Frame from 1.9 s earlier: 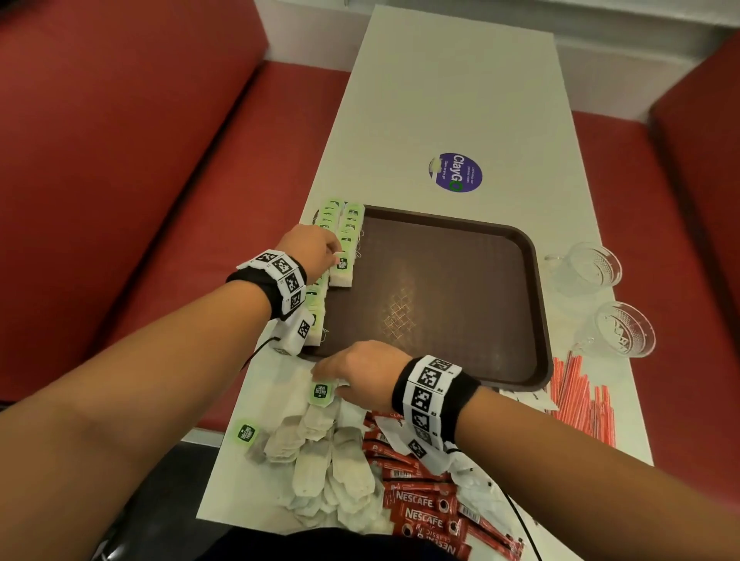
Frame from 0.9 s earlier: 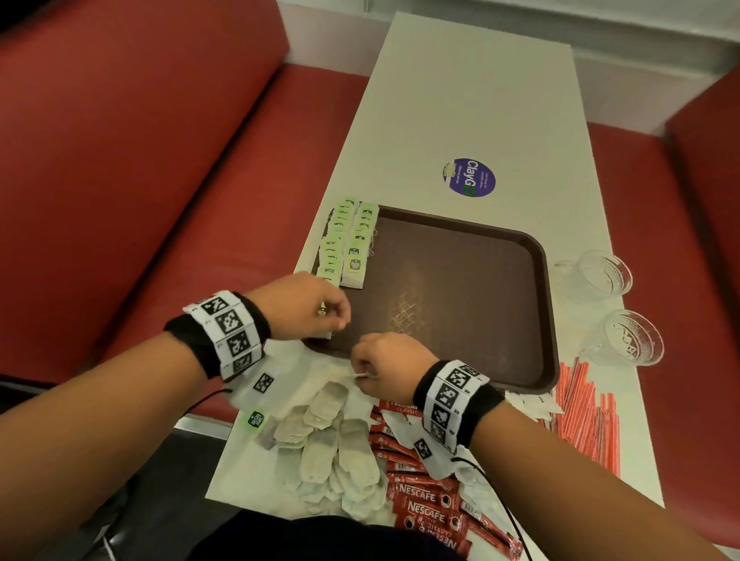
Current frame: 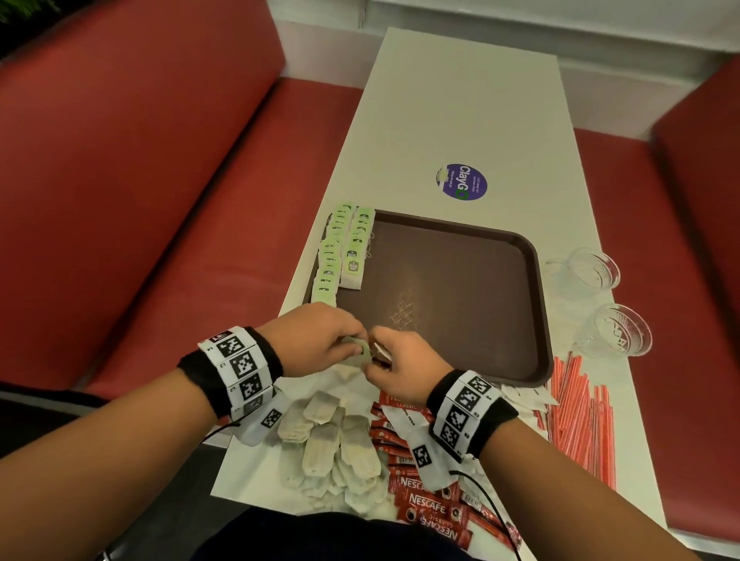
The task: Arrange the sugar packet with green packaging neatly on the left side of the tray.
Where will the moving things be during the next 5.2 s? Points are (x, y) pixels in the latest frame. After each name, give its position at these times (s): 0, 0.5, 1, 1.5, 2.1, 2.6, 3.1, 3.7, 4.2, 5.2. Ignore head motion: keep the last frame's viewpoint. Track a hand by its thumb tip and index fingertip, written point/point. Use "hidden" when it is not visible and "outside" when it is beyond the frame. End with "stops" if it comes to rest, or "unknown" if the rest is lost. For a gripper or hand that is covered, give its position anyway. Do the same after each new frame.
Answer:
green-tagged tea bag: (380, 352) (391, 322) (399, 324) (401, 316) (378, 313) (339, 304) (348, 281) (347, 293) (342, 285) (342, 285)
green-tagged tea bag: (356, 350) (350, 299) (351, 278) (352, 285) (350, 280) (349, 275) hidden hidden hidden hidden
green-tagged tea bag: (320, 407) (320, 407) (320, 407) (320, 407) (320, 407) (320, 407) (321, 404) (341, 367) (345, 359) (338, 334)
green-tagged tea bag: (264, 422) (264, 422) (264, 422) (264, 422) (264, 422) (264, 422) (264, 422) (264, 422) (264, 422) (305, 337)
left hand: (361, 348)/(363, 349) (352, 290)/(355, 289) (355, 266)/(352, 253) (365, 263)/(347, 249) (380, 306)/(379, 306) (339, 292)/(338, 290) (343, 268)/(341, 266) (369, 277)/(351, 265) (292, 379)/(279, 372) (303, 334)/(309, 331)
right hand: (364, 363)/(371, 358) (380, 329)/(383, 316) (393, 332)/(396, 322) (395, 324)/(402, 321) (371, 310)/(379, 313) (344, 376)/(352, 359) (325, 417)/(324, 404) (340, 372)/(356, 372) (349, 368)/(363, 363) (322, 349)/(320, 326)

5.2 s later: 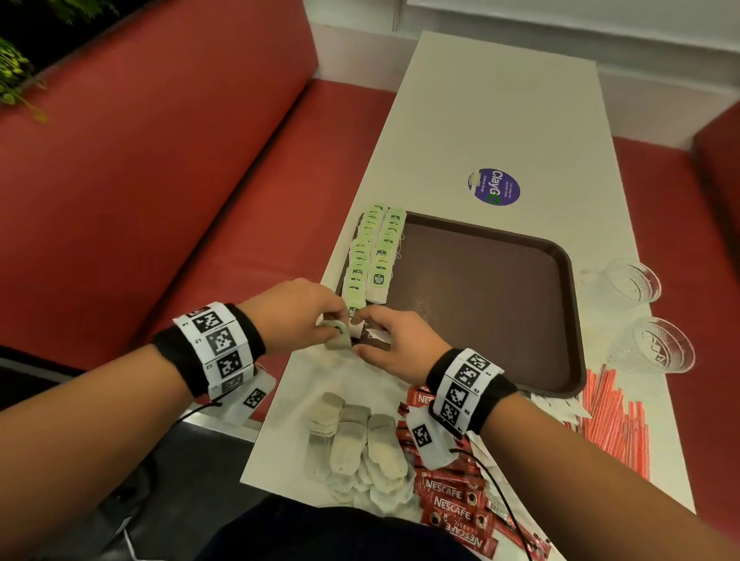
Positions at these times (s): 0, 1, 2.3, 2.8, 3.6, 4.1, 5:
green-tagged tea bag: (370, 333) (421, 313) (391, 300) (381, 299) stops
green-tagged tea bag: (338, 334) (379, 291) (384, 273) hidden hidden hidden hidden
pile of white tea bags: (358, 455) (358, 455) (358, 455) (358, 455) (358, 455) (356, 461) (372, 432)
left hand: (336, 331)/(342, 328) (383, 282)/(388, 268) (385, 294)/(382, 294) (378, 281)/(367, 279) (357, 360)/(350, 352) (316, 480)/(334, 422) (371, 394)/(364, 383)
right hand: (354, 346)/(353, 324) (418, 320)/(424, 317) (391, 310)/(394, 301) (393, 313)/(390, 301) (378, 342)/(382, 338) (387, 495)/(377, 431) (405, 391)/(385, 379)

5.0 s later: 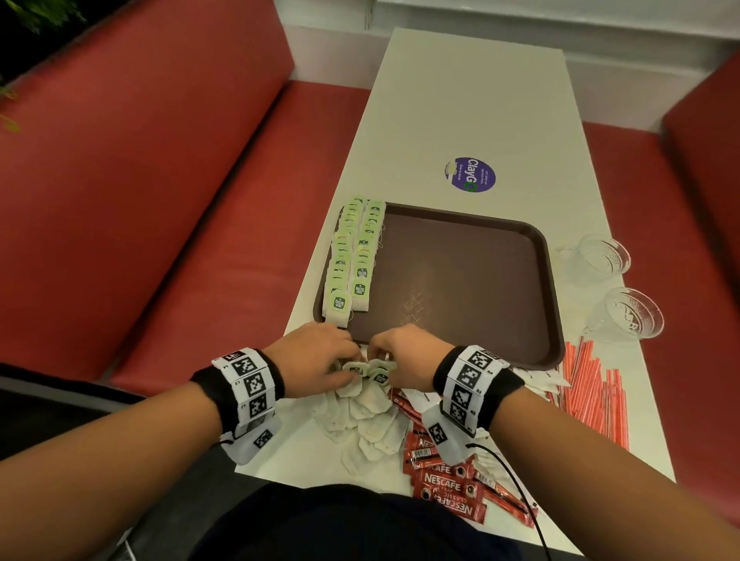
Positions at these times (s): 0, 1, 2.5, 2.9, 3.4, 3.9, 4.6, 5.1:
green-tagged tea bag: (353, 369) (358, 300) (365, 282) hidden hidden hidden hidden hidden
green-tagged tea bag: (379, 375) (389, 346) (368, 304) (362, 304) (358, 311) hidden hidden hidden
green-tagged tea bag: hidden (403, 335) (413, 313) (415, 317) (411, 315) (402, 306) (355, 310) (356, 313)
left hand: (358, 376)/(351, 368) (362, 296)/(352, 278) (368, 302)/(364, 298) (363, 290)/(352, 279) (379, 294)/(359, 276) (390, 312)/(378, 299) (350, 311)/(346, 294) (363, 314)/(343, 301)
right hand: (392, 373)/(372, 363) (410, 330)/(391, 334) (411, 314)/(401, 299) (407, 325)/(407, 307) (413, 318)/(406, 306) (396, 313)/(404, 293) (376, 373)/(383, 355) (378, 399)/(380, 378)

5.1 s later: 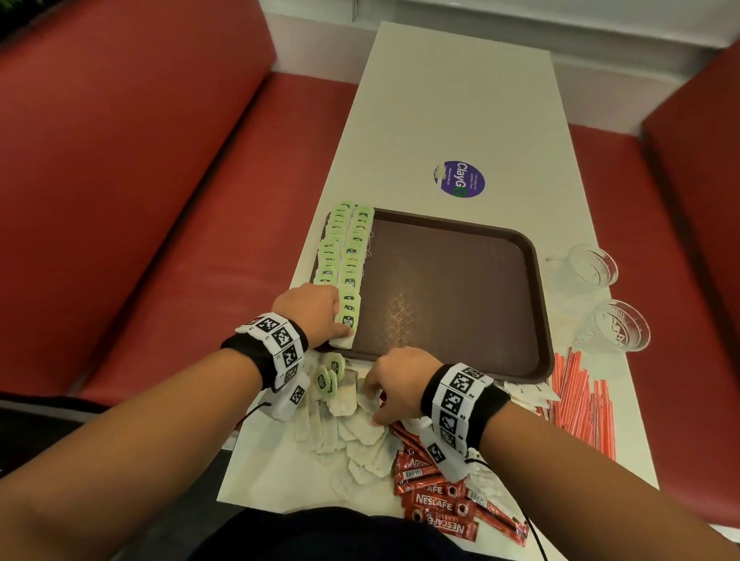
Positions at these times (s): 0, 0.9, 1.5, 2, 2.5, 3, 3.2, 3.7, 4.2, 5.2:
green-tagged tea bag: (335, 367) (337, 369) (358, 328) (380, 294) (379, 223) (383, 222) (386, 221) hidden hidden hidden
green-tagged tea bag: (369, 397) (371, 379) (389, 333) (401, 300) (415, 279) (429, 281) (425, 277) (421, 260) (398, 236) (379, 225)
left hand: (352, 327)/(330, 315) (338, 366)/(351, 355) (361, 317)/(361, 316) (378, 287)/(377, 283) (376, 231)/(364, 214) (378, 224)/(367, 211) (386, 228)/(382, 226) (426, 234)/(415, 239) (392, 219)/(391, 221) (374, 210)/(368, 212)
right hand: (368, 419)/(370, 395) (374, 377)/(386, 375) (390, 327)/(401, 336) (381, 304)/(387, 306) (409, 277)/(417, 277) (424, 277)/(426, 281) (418, 273)/(420, 278) (413, 252)/(417, 260) (402, 276)/(409, 268) (421, 368)/(416, 358)

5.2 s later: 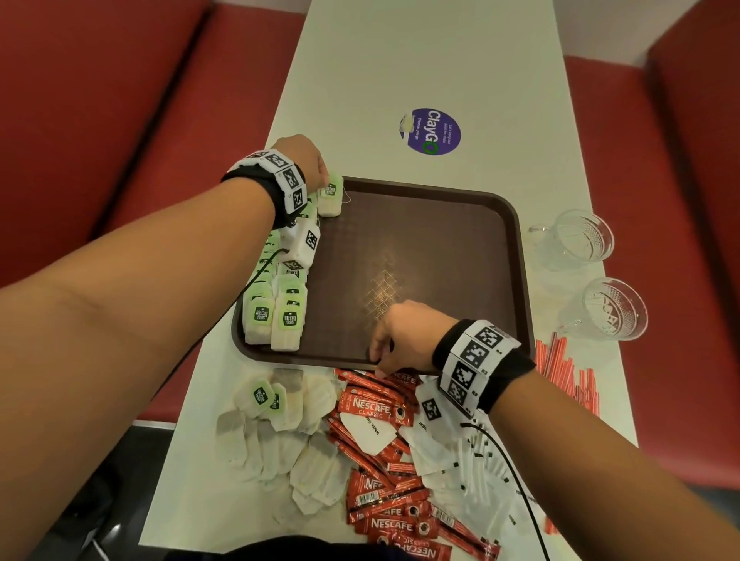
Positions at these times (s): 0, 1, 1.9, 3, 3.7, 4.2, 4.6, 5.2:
green-tagged tea bag: (257, 396) (257, 396) (255, 384) (325, 239) (330, 202) (329, 200) (328, 198) hidden
green-tagged tea bag: hidden hidden (323, 376) (358, 282) (371, 295) (373, 276) (350, 248) (333, 210)
left hand: (321, 177)/(316, 181) (287, 342)/(292, 330) (258, 376)/(266, 369) (323, 225)/(322, 223) (337, 186)/(319, 167) (377, 204)/(362, 208) (340, 239)/(338, 238) (332, 194)/(317, 185)
right hand: (376, 373)/(373, 359) (330, 415)/(316, 378) (322, 370)/(319, 374) (349, 275)/(346, 281) (385, 290)/(373, 286) (380, 270)/(370, 264) (365, 294)/(369, 282) (387, 372)/(390, 365)

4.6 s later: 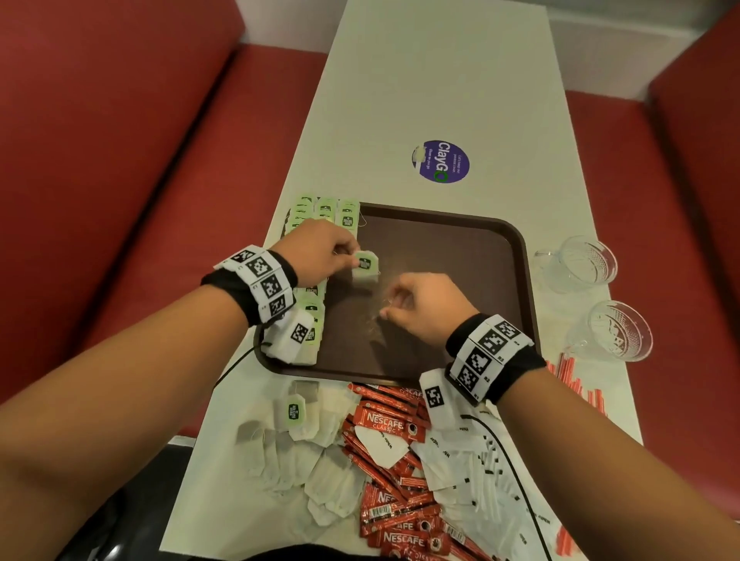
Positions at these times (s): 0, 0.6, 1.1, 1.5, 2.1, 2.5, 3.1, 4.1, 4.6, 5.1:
green-tagged tea bag: (365, 268) (349, 233) (347, 233) (340, 237) (340, 237) (340, 237) (340, 237) hidden hidden hidden
green-tagged tea bag: (295, 415) (295, 415) (295, 415) (295, 415) (265, 405) (261, 374) (304, 319) (348, 246) hidden hidden
green-tagged tea bag: hidden hidden hidden hidden hidden (309, 392) (343, 323) (389, 305) (391, 282) (362, 256)
green-tagged tea bag: hidden hidden hidden hidden hidden hidden (338, 305) (388, 286) (398, 263) (403, 264)
left hand: (357, 260)/(355, 259) (350, 219)/(335, 209) (365, 221)/(346, 215) (297, 398)/(305, 382) (265, 401)/(263, 394) (257, 374)/(254, 368) (302, 317)/(295, 319) (365, 237)/(339, 231) (388, 257)/(372, 263) (357, 257)/(351, 255)
right hand: (380, 312)/(384, 300) (400, 387)/(402, 380) (394, 382)/(397, 375) (330, 403)/(320, 388) (306, 403)/(280, 401) (306, 398)/(301, 400) (358, 322)/(343, 301) (392, 304)/(384, 283) (399, 282)/(393, 270) (408, 275)/(402, 267)

